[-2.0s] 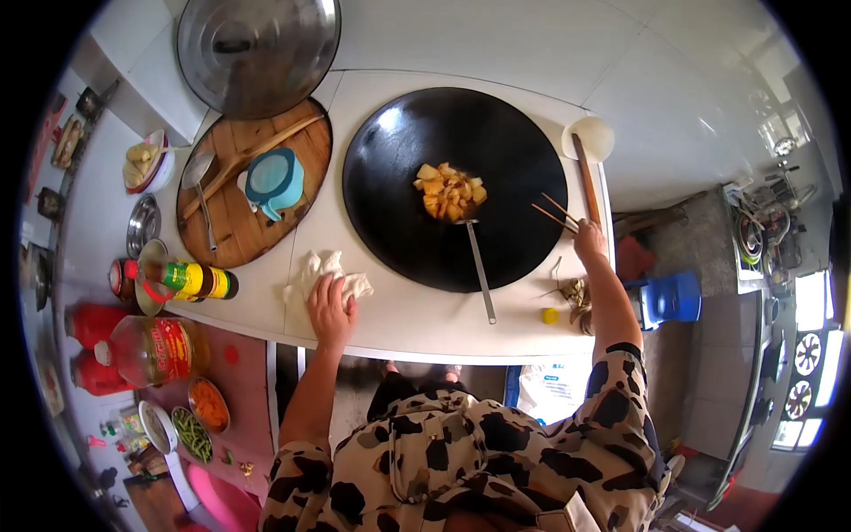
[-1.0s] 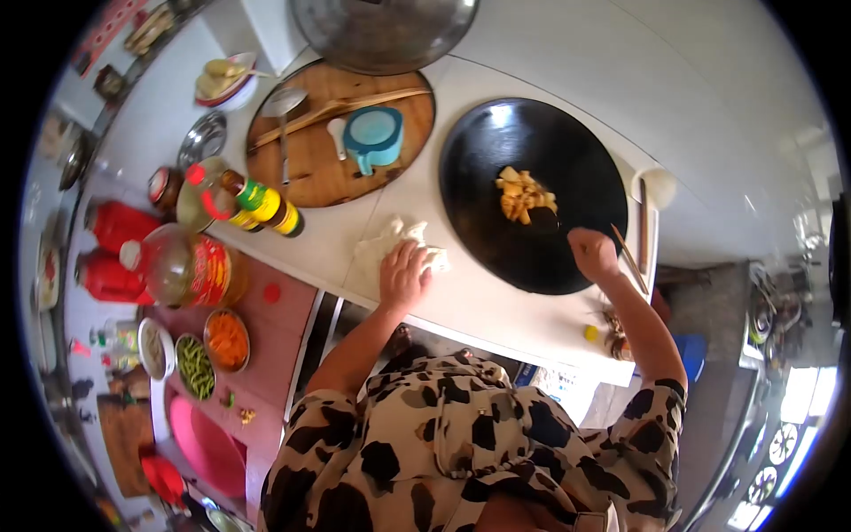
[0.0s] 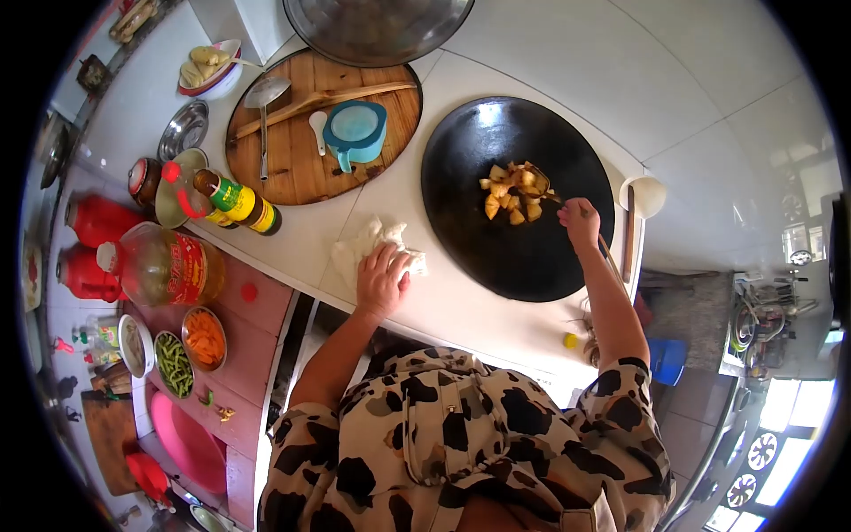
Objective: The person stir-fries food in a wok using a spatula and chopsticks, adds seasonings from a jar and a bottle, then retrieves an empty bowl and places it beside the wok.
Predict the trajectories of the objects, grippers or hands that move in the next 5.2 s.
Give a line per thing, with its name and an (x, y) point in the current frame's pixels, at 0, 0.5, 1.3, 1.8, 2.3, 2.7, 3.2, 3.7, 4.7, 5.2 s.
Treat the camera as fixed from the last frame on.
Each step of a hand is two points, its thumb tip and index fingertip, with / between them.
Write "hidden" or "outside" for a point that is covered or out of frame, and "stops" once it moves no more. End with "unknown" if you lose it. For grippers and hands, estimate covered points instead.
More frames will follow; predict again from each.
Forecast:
metal spatula: (548, 194) (569, 200) (532, 174) (527, 182) (543, 186) (536, 220) (549, 179) (530, 196) stops
right hand: (570, 201)/(565, 204) (587, 197)/(584, 200) (551, 192)/(545, 188) (546, 222)/(538, 217) (568, 208)/(562, 205) (556, 237)/(549, 235) (570, 209)/(563, 205) (547, 228)/(541, 224) (539, 236)/(536, 232) (546, 228)/(542, 225)

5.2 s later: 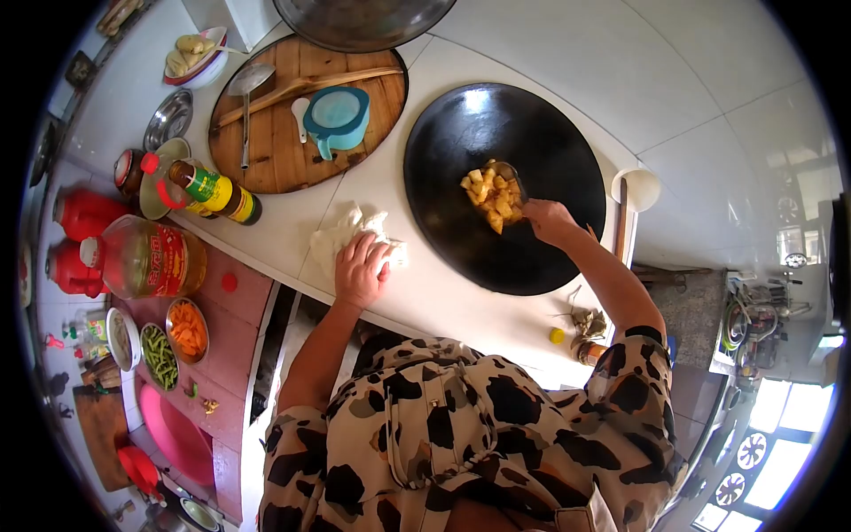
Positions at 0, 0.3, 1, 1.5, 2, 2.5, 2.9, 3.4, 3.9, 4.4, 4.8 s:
metal spatula: (519, 190) (538, 163) (527, 166) (545, 189) (538, 207) (524, 174) (552, 187) (542, 190) (532, 192) (527, 240) (519, 260)
right hand: (533, 219)/(529, 216) (548, 200)/(543, 198) (561, 167)/(555, 169) (570, 178)/(566, 182) (557, 200)/(552, 200) (553, 177)/(548, 177) (570, 188)/(567, 189) (553, 194)/(551, 193) (559, 192)/(556, 192) (571, 241)/(567, 243) (559, 269)/(554, 270)

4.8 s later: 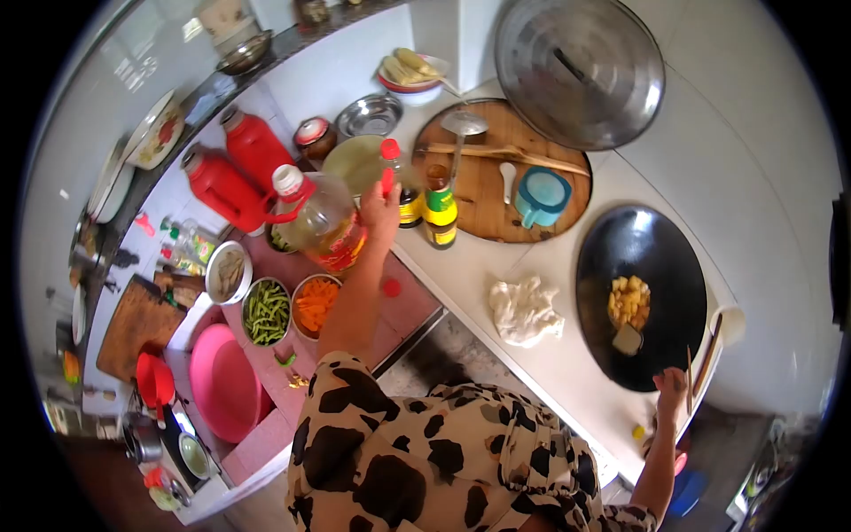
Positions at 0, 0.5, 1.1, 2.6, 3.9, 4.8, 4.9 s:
metal spatula: (644, 356) (623, 348) (623, 348) (623, 348) (663, 338) (687, 359) (686, 361)
soy sauce bottle with red handle and yellow label: (403, 193) (403, 249) (472, 344) (549, 349) (579, 295) (608, 293) (608, 292)
small red soy sauce bottle cap: (390, 148) (374, 199) (523, 358) (637, 386) (634, 406) stops
left hand: (399, 187)/(387, 190) (370, 239)/(369, 227) (480, 354)/(490, 339) (568, 351)/(569, 340) (602, 292)/(601, 281) (628, 300)/(627, 288) (628, 300)/(627, 288)
right hand: (667, 371)/(663, 371) (600, 398)/(604, 381) (531, 352)/(544, 343) (631, 394)/(636, 379) (689, 352)/(682, 353) (691, 387)/(680, 389) (690, 387)/(678, 389)

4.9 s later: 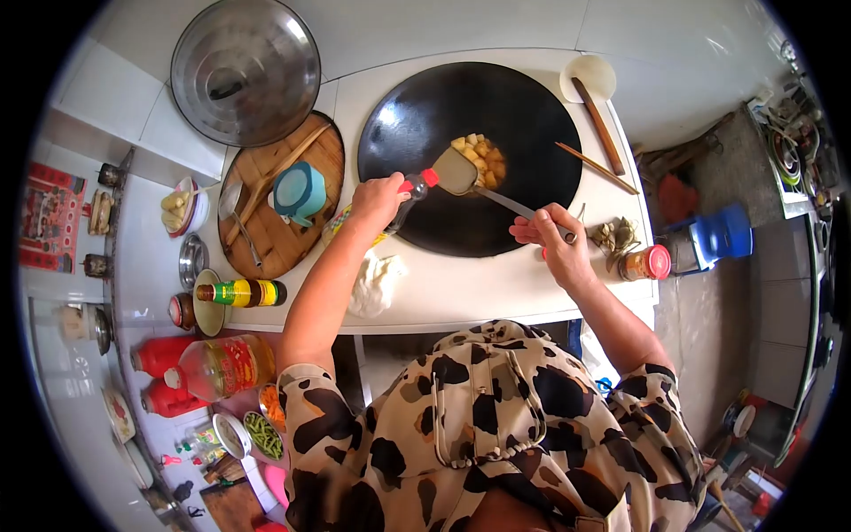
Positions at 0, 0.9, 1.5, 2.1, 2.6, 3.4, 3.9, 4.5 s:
metal spatula: (492, 196) (513, 192) (514, 191) (519, 192) stops

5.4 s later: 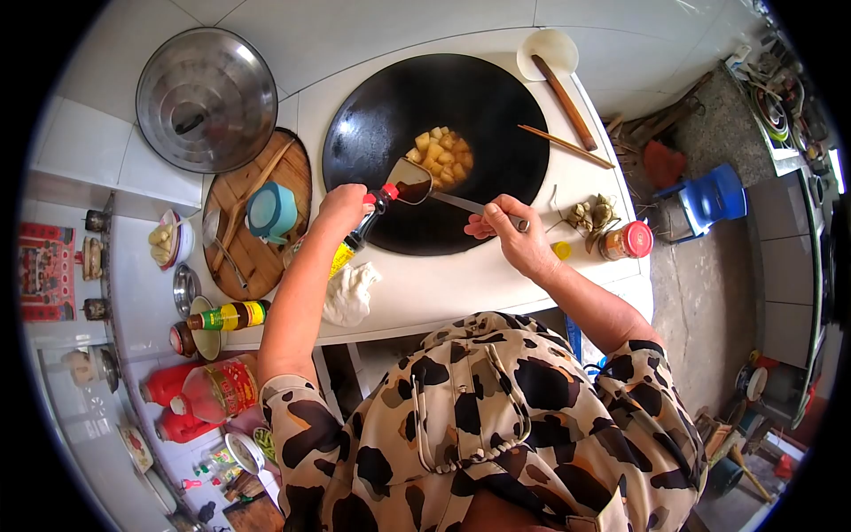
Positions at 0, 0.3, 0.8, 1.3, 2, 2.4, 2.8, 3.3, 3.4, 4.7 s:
metal spatula: (447, 198) (444, 198) (455, 166) (449, 145) (428, 157) (410, 147) (468, 145) (402, 139) (388, 150) (392, 144)
soy sauce bottle with red handle and yellow label: (346, 233) (345, 235) (321, 243) (282, 277) (273, 302) stops
right hand: (486, 204)/(482, 221) (488, 202)/(483, 217) (498, 153)/(495, 165) (482, 168)/(483, 169) (453, 139)/(453, 146) (446, 142)/(450, 147) (482, 118)/(487, 126) (427, 130)/(428, 132) (423, 151)/(425, 151) (426, 112)/(424, 119)

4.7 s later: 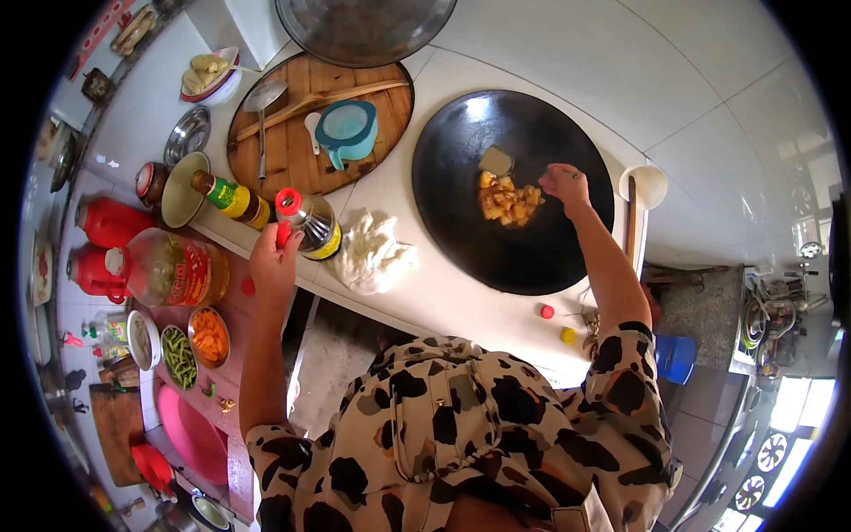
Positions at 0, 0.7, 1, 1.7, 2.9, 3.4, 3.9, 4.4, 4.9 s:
metal spatula: (520, 170) (537, 217) (550, 186) (537, 183) (497, 268) stops
soy sauce bottle with red handle and yellow label: (312, 225) (299, 234) (298, 236) (298, 242) (266, 291) (244, 282) (277, 286) (268, 297) (239, 321)
small red soy sauce bottle cap: (547, 311) (547, 311) (547, 311) (547, 311) (547, 311) (547, 311) (547, 305) (282, 288) (223, 320)
left hand: (298, 234)/(287, 234) (287, 251)/(273, 240) (287, 256)/(272, 241) (283, 263)/(272, 253) (243, 306)/(245, 301) (217, 300)/(219, 295) (261, 289)/(260, 278) (264, 300)/(258, 284) (241, 325)/(238, 313)
right hand: (555, 166)/(547, 169) (570, 198)/(564, 201) (585, 172)/(579, 174) (548, 207)/(542, 202) (504, 322)/(490, 287) (470, 344)/(470, 343) (540, 308)/(546, 296) (291, 301)/(275, 284) (238, 329)/(214, 316)

